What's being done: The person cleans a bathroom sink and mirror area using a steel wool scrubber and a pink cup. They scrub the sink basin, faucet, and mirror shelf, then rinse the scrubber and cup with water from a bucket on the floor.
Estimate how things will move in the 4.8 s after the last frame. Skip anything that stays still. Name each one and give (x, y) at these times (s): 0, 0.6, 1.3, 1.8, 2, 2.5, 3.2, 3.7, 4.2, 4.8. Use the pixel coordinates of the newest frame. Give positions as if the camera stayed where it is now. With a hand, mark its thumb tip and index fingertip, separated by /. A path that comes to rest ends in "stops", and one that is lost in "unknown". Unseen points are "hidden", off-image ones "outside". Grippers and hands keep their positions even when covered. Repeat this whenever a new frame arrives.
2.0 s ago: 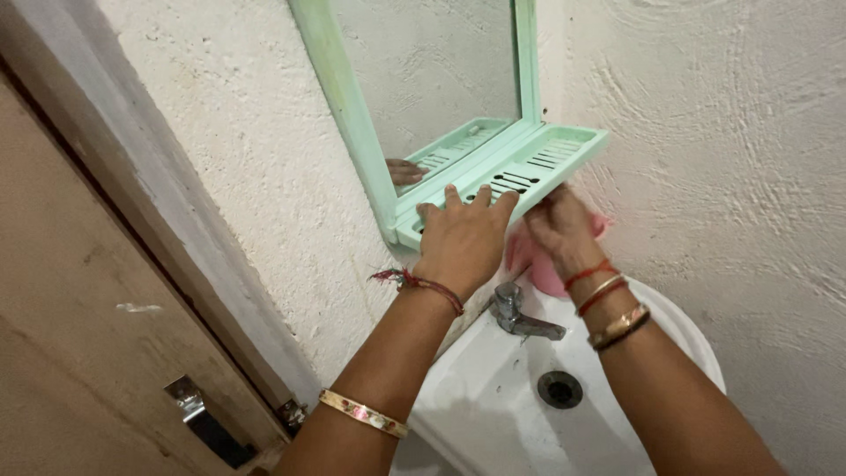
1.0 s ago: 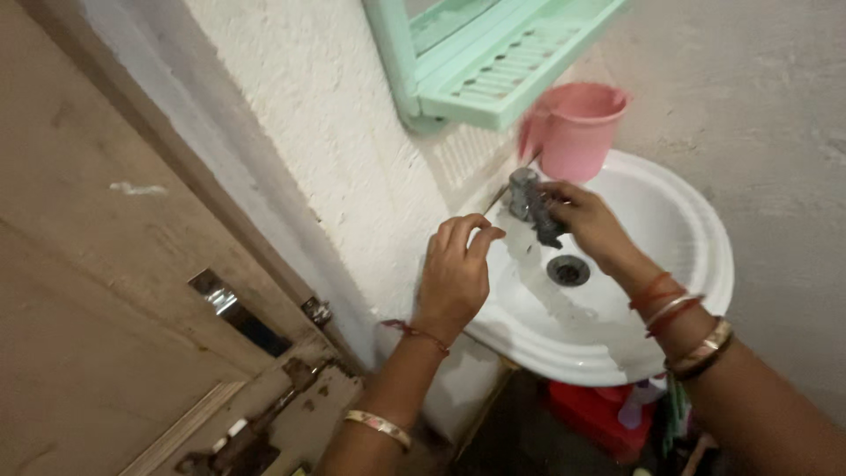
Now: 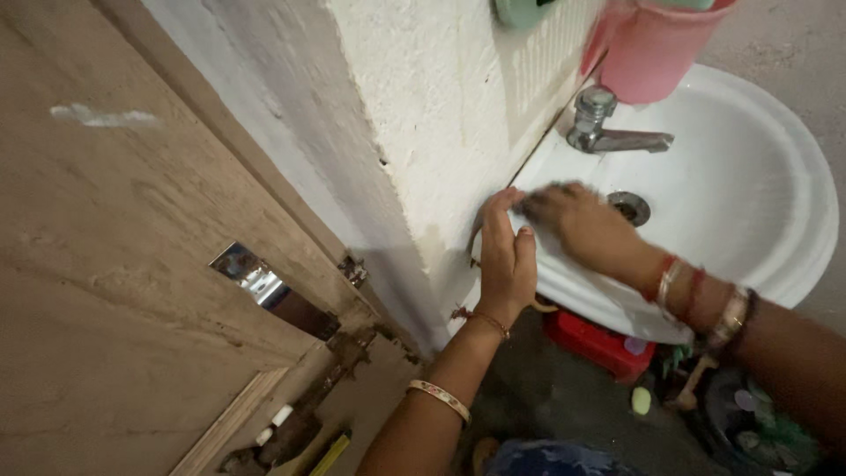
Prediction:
steel wool scrubber: (545, 201) (545, 169) (599, 281) (687, 303) (665, 309) (780, 241) (739, 135) (701, 127) (763, 132) (639, 273)
left hand: (523, 231)/(518, 195) (526, 239)/(522, 199) (576, 256)/(569, 218) (608, 268)/(588, 224) (643, 275)/(629, 230) (670, 268)/(658, 220) (686, 179)/(686, 130) (659, 149)/(668, 132) (672, 150)/(683, 143) (674, 148)/(670, 147)
right hand: (554, 233)/(530, 209) (568, 208)/(543, 185) (606, 301)/(585, 285) (714, 316)/(678, 301) (696, 323)/(661, 311) (785, 285)/(746, 254) (745, 142)/(736, 123) (726, 137)/(693, 126) (753, 174)/(719, 158) (656, 282)/(628, 276)

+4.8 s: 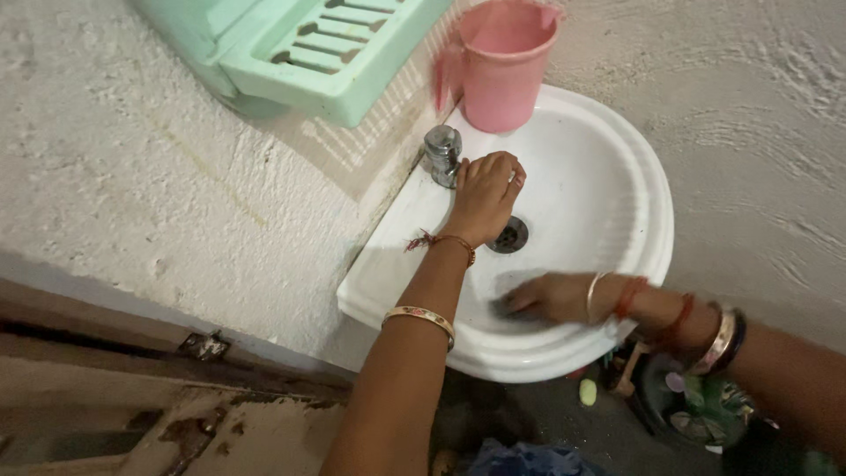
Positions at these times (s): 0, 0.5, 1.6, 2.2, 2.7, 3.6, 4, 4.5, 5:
steel wool scrubber: (510, 308) hidden hidden hidden (515, 241) (501, 296) (576, 209) (561, 184) (569, 171)
left hand: (518, 181)/(517, 179) (524, 184)/(521, 172) (534, 183)/(530, 166) (529, 182)/(525, 164) (533, 184)/(528, 173) (533, 184)/(529, 176) (533, 187)/(529, 178) (531, 187)/(526, 166) (533, 187)/(529, 165)
right hand: (523, 317)/(503, 311) (521, 185)/(517, 170) (515, 224)/(508, 213) (513, 238)/(511, 239) (527, 252)/(524, 236) (539, 310)/(532, 310) (567, 254)/(568, 229) (520, 226)/(513, 196) (542, 221)/(532, 195)

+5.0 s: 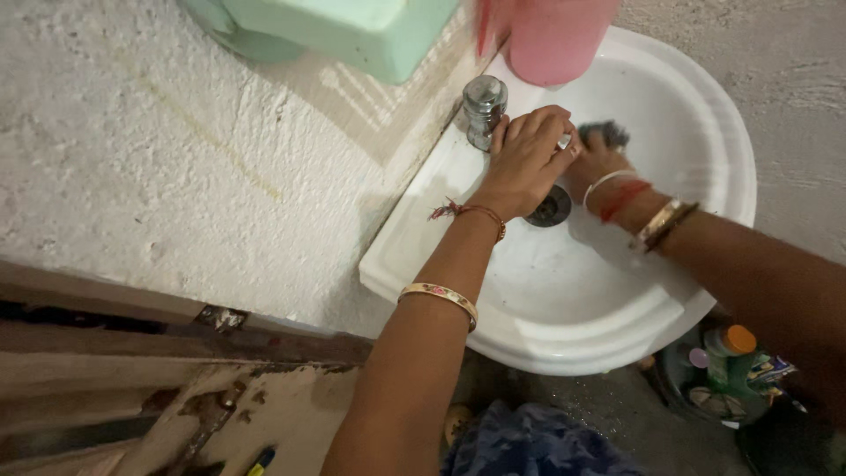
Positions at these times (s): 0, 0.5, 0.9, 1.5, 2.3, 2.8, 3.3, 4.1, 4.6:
steel wool scrubber: (604, 135) (604, 87) (610, 206) (686, 216) (532, 345) (526, 337) (634, 312) (648, 107) (553, 48)
left hand: (572, 152)/(568, 125) (566, 153)/(561, 138) (569, 150)/(563, 139) (550, 169)/(544, 131) (474, 282)/(475, 265) (481, 289)/(473, 267) (492, 300)/(477, 266) (575, 175)/(568, 135) (529, 138)/(534, 134)
right hand: (569, 190)/(559, 160) (601, 143)/(584, 108) (583, 254)/(582, 215) (680, 254)/(646, 235) (546, 358)/(540, 345) (537, 348)/(535, 338) (641, 318)/(628, 308) (650, 135)/(631, 114) (566, 68)/(542, 49)

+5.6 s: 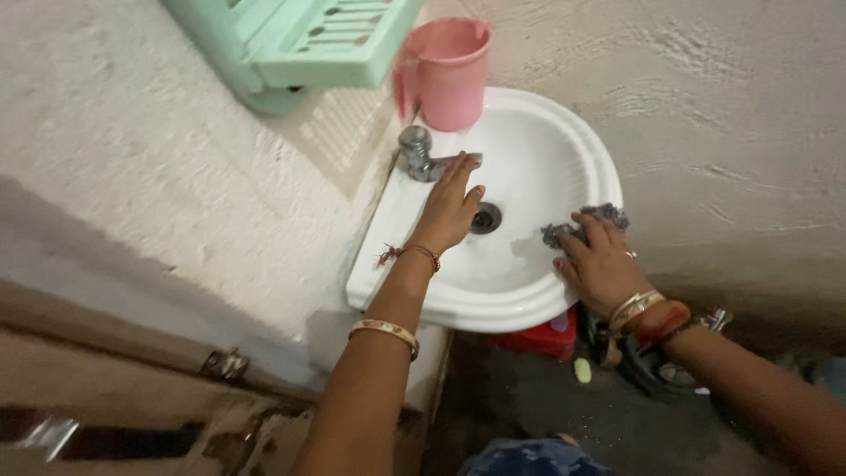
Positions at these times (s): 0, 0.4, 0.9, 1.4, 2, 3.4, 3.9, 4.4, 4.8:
steel wool scrubber: (582, 225) (433, 293) (380, 182) (387, 187) (448, 299) hidden hidden hidden hidden
pink plastic cup with spout: (449, 73) (449, 73) (449, 73) (449, 73) (449, 73) (534, 76) (528, 38) (494, 18) (413, 121)
left hand: (479, 188)/(472, 158) (367, 225)/(386, 217) (374, 239)/(376, 215) (392, 238)/(380, 216) (401, 234)/(391, 217) (509, 39)/(483, 68) outside/(474, 59) (489, 9)/(455, 10) (403, 137)/(372, 131)
right hand: (557, 262)/(560, 235) (449, 330)/(440, 290) (402, 210)/(407, 180) (399, 218)/(407, 188) (480, 315)/(444, 297) (553, 81)/(540, 91) (488, 52)/(476, 55) (441, 58)/(427, 57) (415, 141)/(403, 136)

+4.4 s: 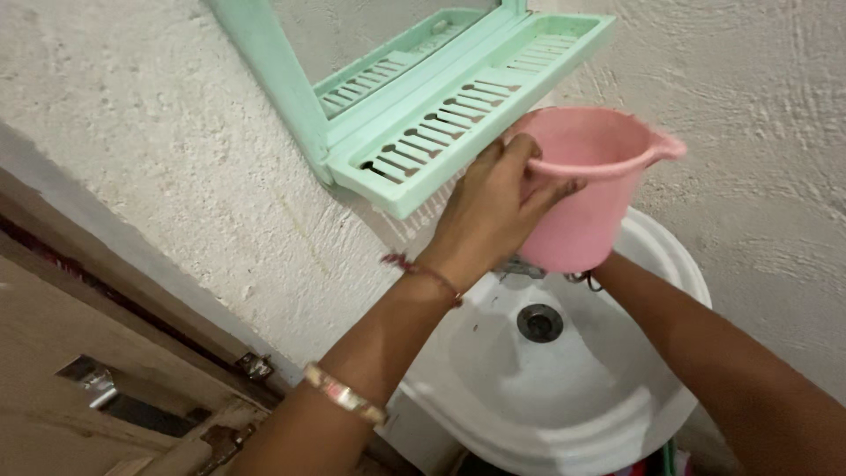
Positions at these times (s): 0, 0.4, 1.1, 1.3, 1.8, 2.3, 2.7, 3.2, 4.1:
steel wool scrubber: hidden hidden (623, 272) (569, 371) (612, 344) (584, 332) (512, 420) (658, 342) (588, 423)
pink plastic cup with spout: (582, 185) (461, 271) (446, 293) (445, 315) (445, 344) (450, 363) (460, 368) (438, 362) (508, 466)
left hand: (576, 178)/(538, 164) (442, 290)/(415, 270) (441, 319)/(415, 295) (443, 341)/(414, 313) (441, 368)/(413, 339) (446, 388)/(421, 357) (456, 395)/(432, 359) (435, 388)/(414, 356) outside/(482, 459)
right hand: (530, 177)/(517, 171) (487, 246)/(476, 236) (620, 320)/(602, 285) (560, 419)/(548, 374) (597, 394)/(583, 352) (571, 361)/(563, 326) (523, 452)/(515, 427) (665, 360)/(657, 324) (632, 423)/(625, 349)

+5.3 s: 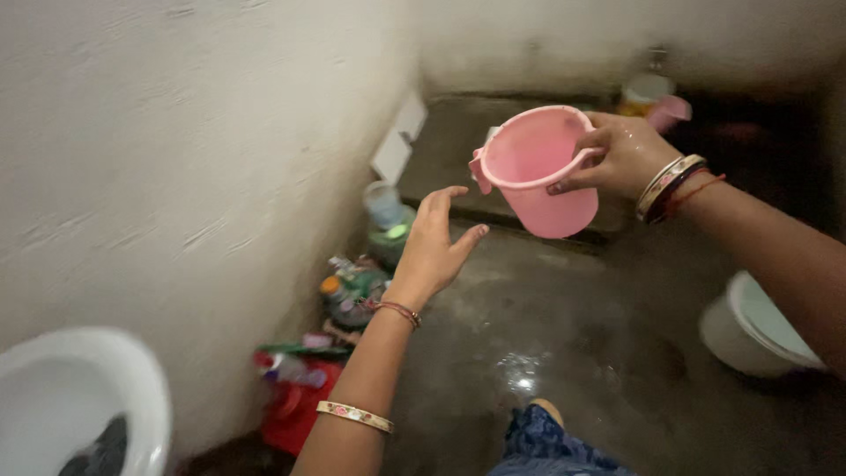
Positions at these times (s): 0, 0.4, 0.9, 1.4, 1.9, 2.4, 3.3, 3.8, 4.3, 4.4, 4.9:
pink plastic cup with spout: (543, 171) (742, 193) (821, 300) (806, 323) (798, 336) (785, 333) (732, 271) (621, 215) (410, 209) (360, 218) outside
left hand: (485, 230)/(461, 190) (594, 241)/(581, 202) (674, 270)/(670, 239) (708, 280)/(703, 258) (721, 283)/(718, 266) (718, 287)/(716, 274) (665, 237)/(662, 215) (558, 222)/(543, 195) (309, 297)/(295, 283) (254, 324)/(240, 312) outside
right hand: (557, 192)/(575, 172) (750, 212)/(779, 197) (808, 316)/outside (786, 340)/(821, 343) (792, 364)/(814, 356) (772, 359)/(813, 341) (724, 302)/(740, 297) (637, 248)/(640, 222) (442, 217)/(428, 196) (387, 218)/(388, 214) outside

